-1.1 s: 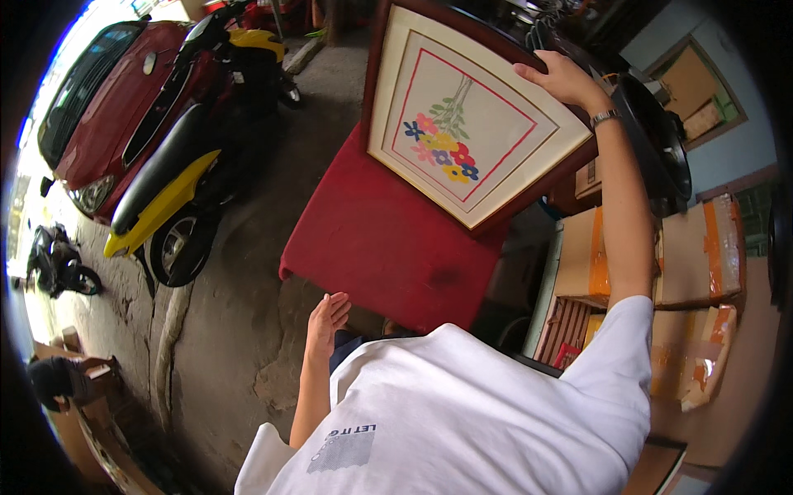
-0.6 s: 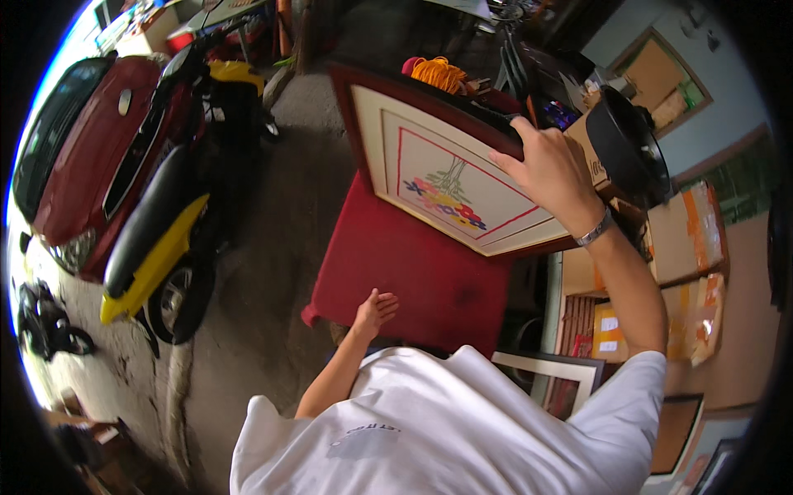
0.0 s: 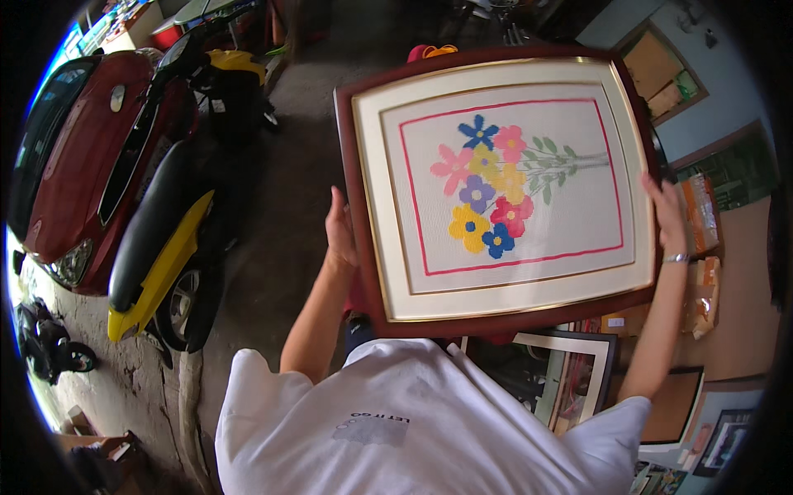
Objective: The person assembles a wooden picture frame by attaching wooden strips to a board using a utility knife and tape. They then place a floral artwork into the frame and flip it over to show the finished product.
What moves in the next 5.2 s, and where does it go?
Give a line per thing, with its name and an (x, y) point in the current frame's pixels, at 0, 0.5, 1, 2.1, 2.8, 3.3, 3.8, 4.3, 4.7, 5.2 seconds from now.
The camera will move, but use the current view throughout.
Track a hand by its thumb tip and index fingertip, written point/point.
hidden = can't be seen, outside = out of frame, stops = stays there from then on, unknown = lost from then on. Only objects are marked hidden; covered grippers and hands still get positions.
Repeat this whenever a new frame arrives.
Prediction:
wooden framed floral artwork: (502, 188) (414, 224) (379, 254) (362, 206) (524, 272) (499, 278) (450, 269) (446, 261) (461, 270) (461, 270)
left hand: (328, 189)/(376, 185) (244, 201)/(298, 184) (214, 228)/(257, 208) unknown
right hand: (641, 172)/(641, 178) (548, 239)/(530, 247) (526, 245)/(496, 251) (422, 251)/(427, 263) (625, 271)/(620, 271) (569, 288)/(568, 301) (525, 282)/(521, 293) (515, 271)/(524, 278) (443, 270)/(459, 263) (400, 289)/(434, 274)

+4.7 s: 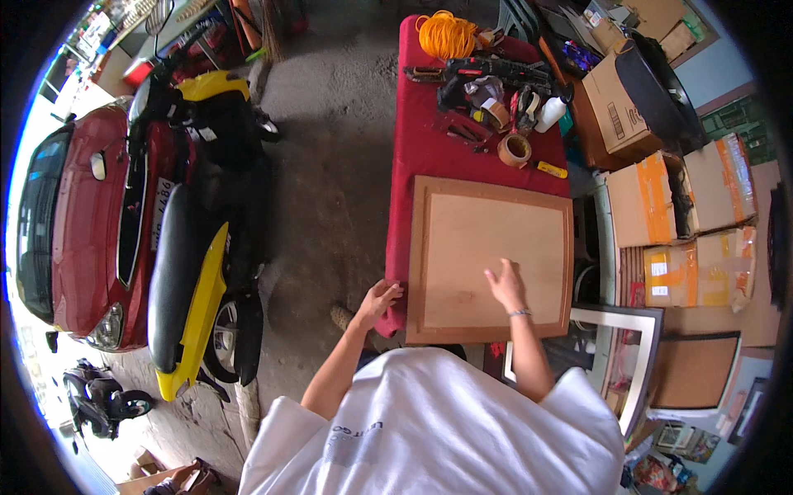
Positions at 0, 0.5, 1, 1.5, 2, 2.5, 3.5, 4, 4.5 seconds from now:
left hand: (392, 284)/(395, 287) (252, 348)/(256, 355) (280, 254)/(281, 263) (321, 95)/(321, 100) (367, 44)/(368, 49) (367, 30)/(367, 36) (411, 15)/(411, 22) (438, 18)/(441, 26) (442, 76)/(427, 80)
right hand: (486, 269)/(502, 258) (444, 291)/(477, 271) (438, 315)/(471, 294) (484, 156)/(490, 167) (547, 112)/(550, 111) (544, 121)/(545, 121) (541, 120)/(544, 121) (533, 73)/(535, 76) (508, 101)/(511, 104)

